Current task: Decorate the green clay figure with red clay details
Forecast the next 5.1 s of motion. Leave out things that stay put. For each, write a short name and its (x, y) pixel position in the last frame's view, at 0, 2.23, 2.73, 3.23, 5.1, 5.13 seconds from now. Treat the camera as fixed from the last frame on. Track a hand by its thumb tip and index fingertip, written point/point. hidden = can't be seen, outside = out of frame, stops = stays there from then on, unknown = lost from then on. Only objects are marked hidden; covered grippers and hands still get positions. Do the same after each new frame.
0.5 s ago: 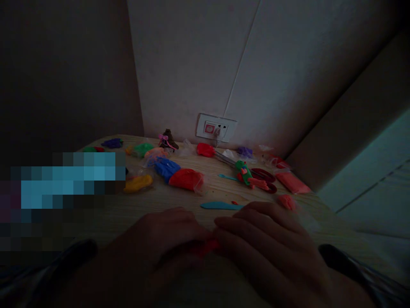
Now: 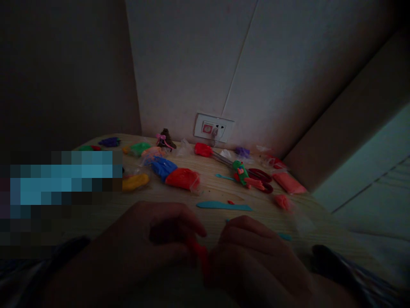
red clay strip: (202, 257) (199, 257) (189, 261) (202, 241) hidden hidden
left hand: (195, 254)/(201, 246) (187, 256)/(196, 266) (189, 270)/(187, 279) (171, 253)/(195, 235) (172, 213)/(180, 226) (172, 213)/(180, 226)
right hand: (226, 271)/(215, 291) (210, 250)/(208, 265) unknown

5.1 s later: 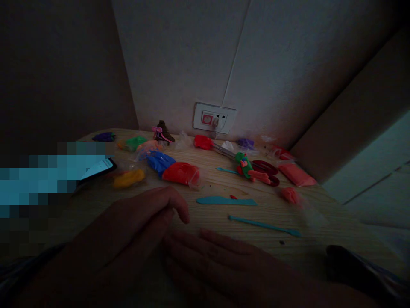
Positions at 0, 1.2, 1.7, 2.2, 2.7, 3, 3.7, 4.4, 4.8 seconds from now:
red clay strip: hidden hidden hidden hidden hidden (180, 238) (203, 213) (200, 245) (200, 239)
red clay lump: hidden (156, 205) (158, 214) hidden hidden hidden (156, 205) hidden hidden
thin blue sculpting tool: (263, 225) (267, 223) (239, 209) stops
left hand: (168, 211)/(178, 224) (175, 205)/(184, 205) (169, 199)/(170, 221) unknown
right hand: outside/(166, 262) outside/(171, 260) outside/(176, 258) outside/(175, 270) outside/(173, 276) outside/(179, 253) (245, 198)/(232, 200) (242, 216)/(222, 229) (240, 249)/(201, 235)

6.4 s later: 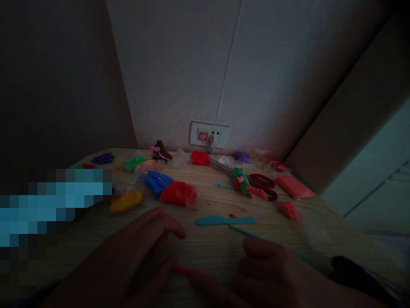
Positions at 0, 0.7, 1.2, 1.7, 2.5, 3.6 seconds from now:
red clay strip: (191, 273) (191, 263) (196, 254) (197, 250) (196, 259) (201, 261)
left hand: (166, 246)/(171, 238) (168, 250)/(176, 242) (175, 248)/(171, 261) (186, 258)/(175, 274) (172, 231)/(171, 245) (179, 278)/(198, 270)
right hand: (226, 297)/(195, 269) (225, 306)/(195, 266) (235, 297)/(207, 245) outside/(193, 259) outside/(189, 261) (225, 292)/(209, 258)

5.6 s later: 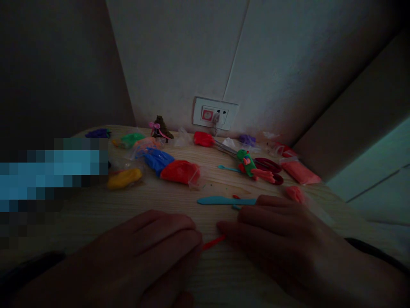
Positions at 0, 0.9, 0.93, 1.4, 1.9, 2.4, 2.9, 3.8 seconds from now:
red clay strip: (212, 243) (210, 247) (211, 246) (214, 245) (205, 253) (207, 252) (207, 252) (204, 264)
right hand: (241, 231)/(224, 242) (233, 230)/(230, 254) (234, 230)/(231, 254) (236, 229)/(231, 251) (239, 242)/(223, 263) (234, 240)/(234, 265) (228, 252)/(218, 255) (213, 253)/(213, 277)

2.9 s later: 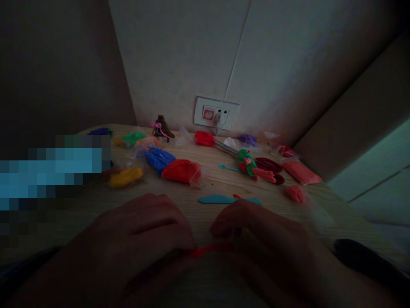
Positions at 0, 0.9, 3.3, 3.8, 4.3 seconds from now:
red clay strip: (208, 250) (205, 261) hidden hidden hidden
left hand: (190, 248)/(195, 255) (195, 250)/(197, 263) unknown
right hand: (228, 251)/(218, 253) (214, 251)/(214, 275) (249, 198)/(245, 209) (258, 200)/(251, 210) (256, 197)/(254, 211)

